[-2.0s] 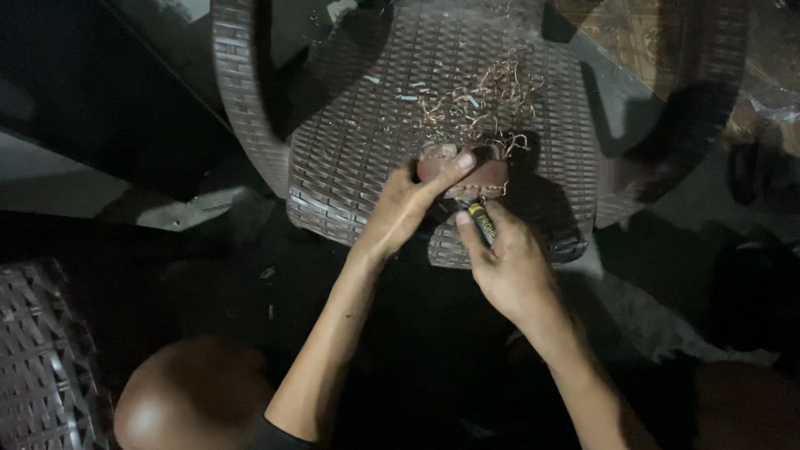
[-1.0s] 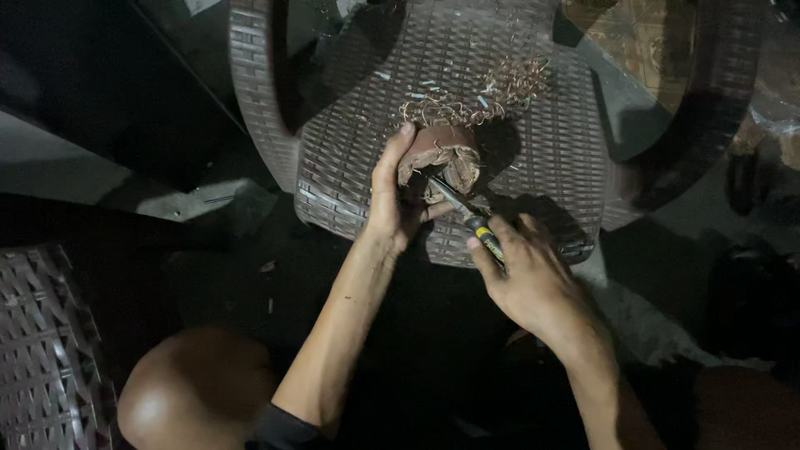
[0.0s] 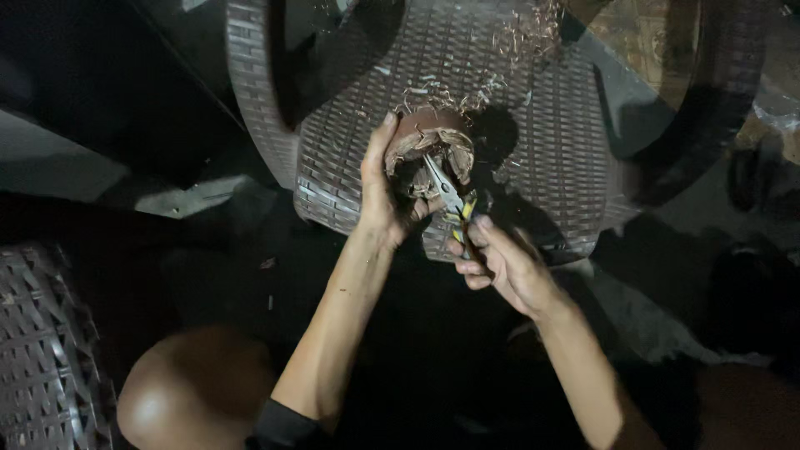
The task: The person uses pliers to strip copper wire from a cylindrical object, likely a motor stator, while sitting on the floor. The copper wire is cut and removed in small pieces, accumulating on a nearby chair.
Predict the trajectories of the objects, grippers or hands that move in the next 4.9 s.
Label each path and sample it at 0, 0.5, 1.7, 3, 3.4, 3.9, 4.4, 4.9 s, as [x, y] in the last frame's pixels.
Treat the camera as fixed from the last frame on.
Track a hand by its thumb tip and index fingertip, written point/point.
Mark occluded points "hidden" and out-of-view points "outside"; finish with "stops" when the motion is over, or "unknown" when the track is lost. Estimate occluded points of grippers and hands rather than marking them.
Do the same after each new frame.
reddish-brown cylindrical motor stator: [430, 154] [432, 156] [435, 156] [448, 159] [444, 160] [445, 162] [451, 164] [463, 169]
needle-nose pliers with yellow and black handles: [458, 210] [476, 230] [459, 224] [473, 229] [454, 223] [454, 214] [462, 223] [474, 226]
tangle of copper wire scraps: [502, 65] [498, 74] [481, 89] stops
left hand: [385, 119]/[436, 131] [387, 122]/[449, 138] [389, 125]/[445, 136] [403, 129]/[453, 141] [399, 127]/[456, 139] [404, 125]/[441, 134] [412, 131]/[455, 140] [419, 136]/[449, 143]
right hand: [485, 221]/[459, 237] [479, 253]/[501, 233] [457, 246]/[477, 219] [489, 235]/[468, 241] [453, 251]/[471, 226] [477, 214]/[442, 224] [469, 228]/[458, 247] [482, 239]/[493, 232]

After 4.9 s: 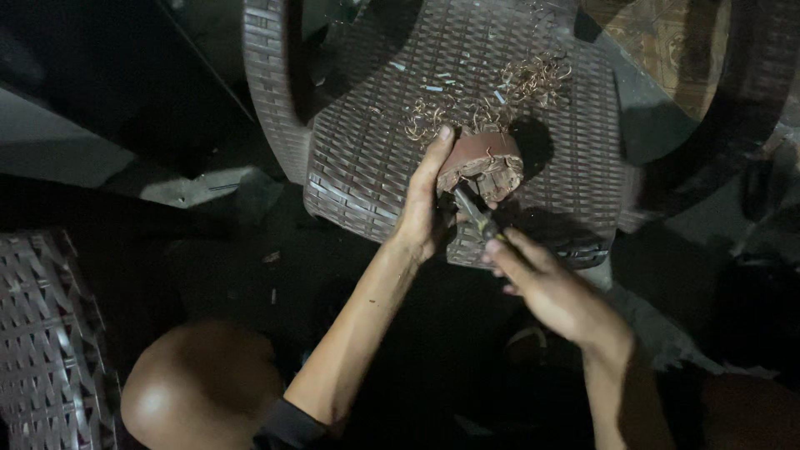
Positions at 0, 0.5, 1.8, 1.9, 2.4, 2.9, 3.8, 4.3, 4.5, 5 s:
reddish-brown cylindrical motor stator: [480, 170] [473, 162] [466, 160] [472, 164] [469, 165] [470, 160] [469, 167] [474, 168] [471, 160] [496, 164]
needle-nose pliers with yellow and black handles: [488, 228] [493, 236] [477, 217] [481, 219] [475, 221] [482, 205] [483, 218] [488, 209] [487, 203] [488, 201]
left hand: [439, 135]/[466, 143] [428, 129]/[476, 140] [416, 131]/[466, 136] [424, 137]/[456, 140] [425, 133]/[476, 146] [423, 132]/[484, 152] [425, 135]/[470, 141] [432, 140]/[479, 151] [414, 133]/[485, 156] [447, 136]/[485, 152]
right hand: [496, 242]/[506, 235] [493, 257]/[518, 233] [497, 215]/[470, 233] [489, 225]/[465, 244] [467, 237]/[491, 217] [501, 196]/[462, 205] [479, 234]/[496, 215] [489, 205]/[471, 211] [509, 189]/[469, 201] [483, 209]/[473, 219]

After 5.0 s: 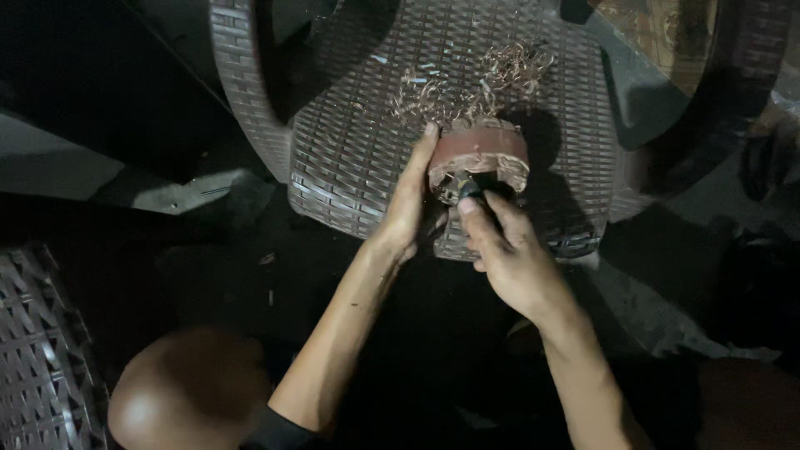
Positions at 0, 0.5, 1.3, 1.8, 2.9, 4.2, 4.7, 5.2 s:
reddish-brown cylindrical motor stator: [479, 159] [481, 176] [467, 161] [468, 157] [476, 156] [470, 161] [464, 160] [440, 150]
needle-nose pliers with yellow and black handles: [472, 196] [470, 223] [474, 202] [480, 214] [471, 209] [483, 203] [472, 208] [476, 207]
left hand: [426, 132]/[468, 147] [459, 154]/[470, 152] [430, 136]/[461, 143] [430, 132]/[460, 140] [443, 138]/[465, 137] [437, 135]/[456, 139] [430, 131]/[463, 139] [388, 118]/[440, 125]
right hand: [467, 205]/[459, 214] [455, 221]/[477, 205] [465, 207]/[477, 198] [468, 235]/[500, 223] [462, 219]/[489, 214] [483, 215]/[478, 229] [458, 212]/[487, 202] [506, 202]/[480, 221]

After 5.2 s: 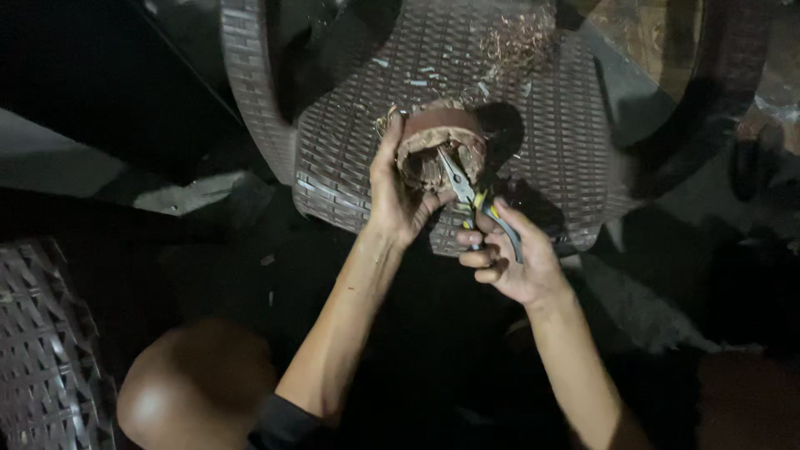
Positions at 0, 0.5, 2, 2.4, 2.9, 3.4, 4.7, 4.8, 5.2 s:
reddish-brown cylindrical motor stator: [441, 149] [455, 157] [453, 152] [451, 151] [455, 150] [454, 154] [464, 164] [468, 166] [469, 176]
needle-nose pliers with yellow and black handles: [476, 205] [487, 217] [480, 221] [488, 225] [471, 214] [481, 213] [480, 227] [482, 223] [487, 218]
tangle of copper wire scraps: [500, 65] [488, 81] [489, 72] [489, 72] [489, 72] [467, 90] [438, 93] [442, 93] [445, 96]
left hand: [390, 117]/[441, 124] [416, 125]/[458, 135] [403, 118]/[456, 130] [401, 118]/[453, 129] [401, 122]/[448, 128] [400, 124]/[464, 131] [410, 137]/[462, 145] [414, 141]/[464, 146] [422, 147]/[472, 154]
right hand: [506, 199]/[480, 219] [484, 228]/[505, 212] [478, 247]/[483, 229] [491, 248]/[494, 234] [471, 230]/[493, 213] [507, 206]/[476, 221] [494, 222]/[467, 233] [479, 236]/[472, 239] [499, 215]/[472, 226]

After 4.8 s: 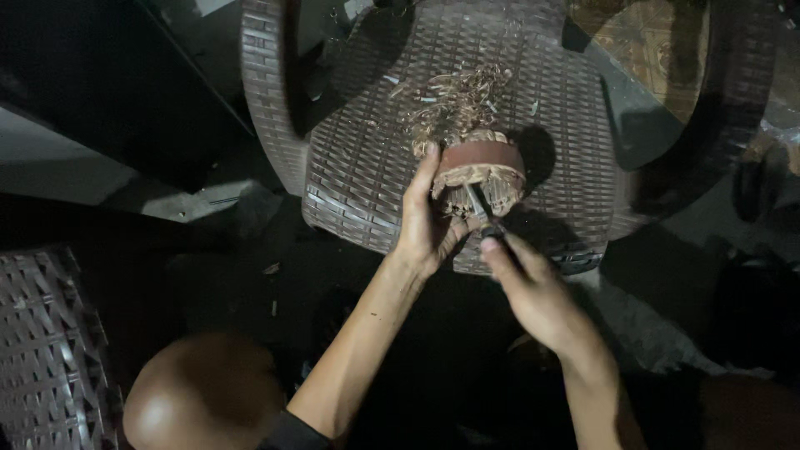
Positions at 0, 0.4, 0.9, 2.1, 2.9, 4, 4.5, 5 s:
reddish-brown cylindrical motor stator: [479, 175] [479, 185] [493, 183] [454, 162] [469, 163] [443, 144] [443, 153] [456, 159]
needle-nose pliers with yellow and black handles: [490, 231] [495, 227] [496, 245] [495, 207] [489, 219] [489, 215] [498, 230] [483, 227]
left hand: [426, 150]/[473, 155] [434, 156]/[482, 163] [450, 150]/[497, 164] [406, 142]/[469, 146] [433, 147]/[463, 140] [391, 122]/[458, 127] [392, 124]/[457, 133] [412, 135]/[454, 143]
right hand: [488, 244]/[480, 247] [508, 224]/[480, 233] [500, 215]/[479, 216] [516, 202]/[475, 215] [484, 233]/[503, 213] [517, 216]/[490, 231] [497, 250]/[512, 235] [491, 240]/[476, 236]

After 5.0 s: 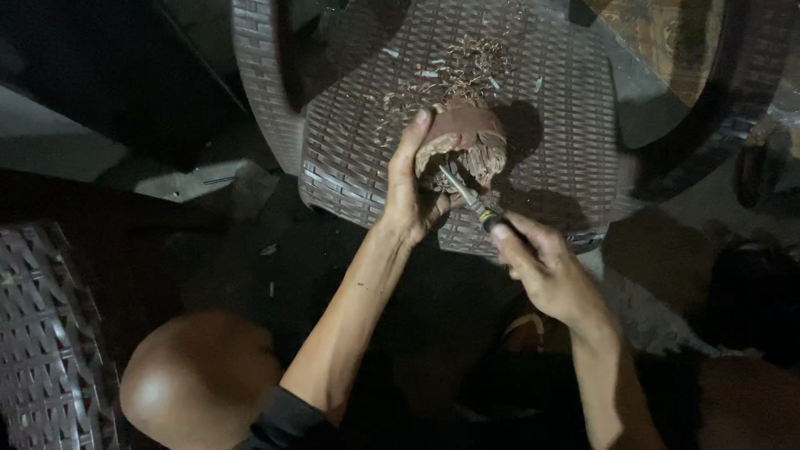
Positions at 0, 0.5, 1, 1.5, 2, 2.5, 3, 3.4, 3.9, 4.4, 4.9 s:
reddish-brown cylindrical motor stator: [460, 148] [479, 156] [458, 155] [452, 167] [510, 201] [497, 182] [533, 184] [537, 185] [547, 189] [535, 202] [516, 227]
needle-nose pliers with yellow and black handles: [486, 217] [511, 190] [486, 216] [606, 288] [597, 148] [596, 167] [613, 186] [608, 187] [621, 187] [621, 192] [593, 193]
tangle of copper wire scraps: [450, 77] [452, 85] [445, 87] [429, 82] [416, 84] stops
left hand: [416, 120]/[458, 131] [435, 131]/[482, 139] [406, 124]/[468, 132] [401, 118]/[467, 144] [471, 152]/[496, 164] [425, 128]/[489, 150] [482, 143]/[525, 164] [496, 164]/[512, 151] [514, 178]/[523, 161] [510, 216]/[514, 179] [471, 189]/[465, 225]
right hand: [494, 231]/[478, 227] [515, 204]/[500, 205] [493, 232]/[484, 235] [616, 271]/[579, 268] [558, 220]/[561, 207] [533, 224]/[566, 180] [576, 209]/[587, 171] [575, 209]/[575, 175] [578, 220]/[582, 176] [562, 233]/[581, 191] [542, 247]/[574, 183]

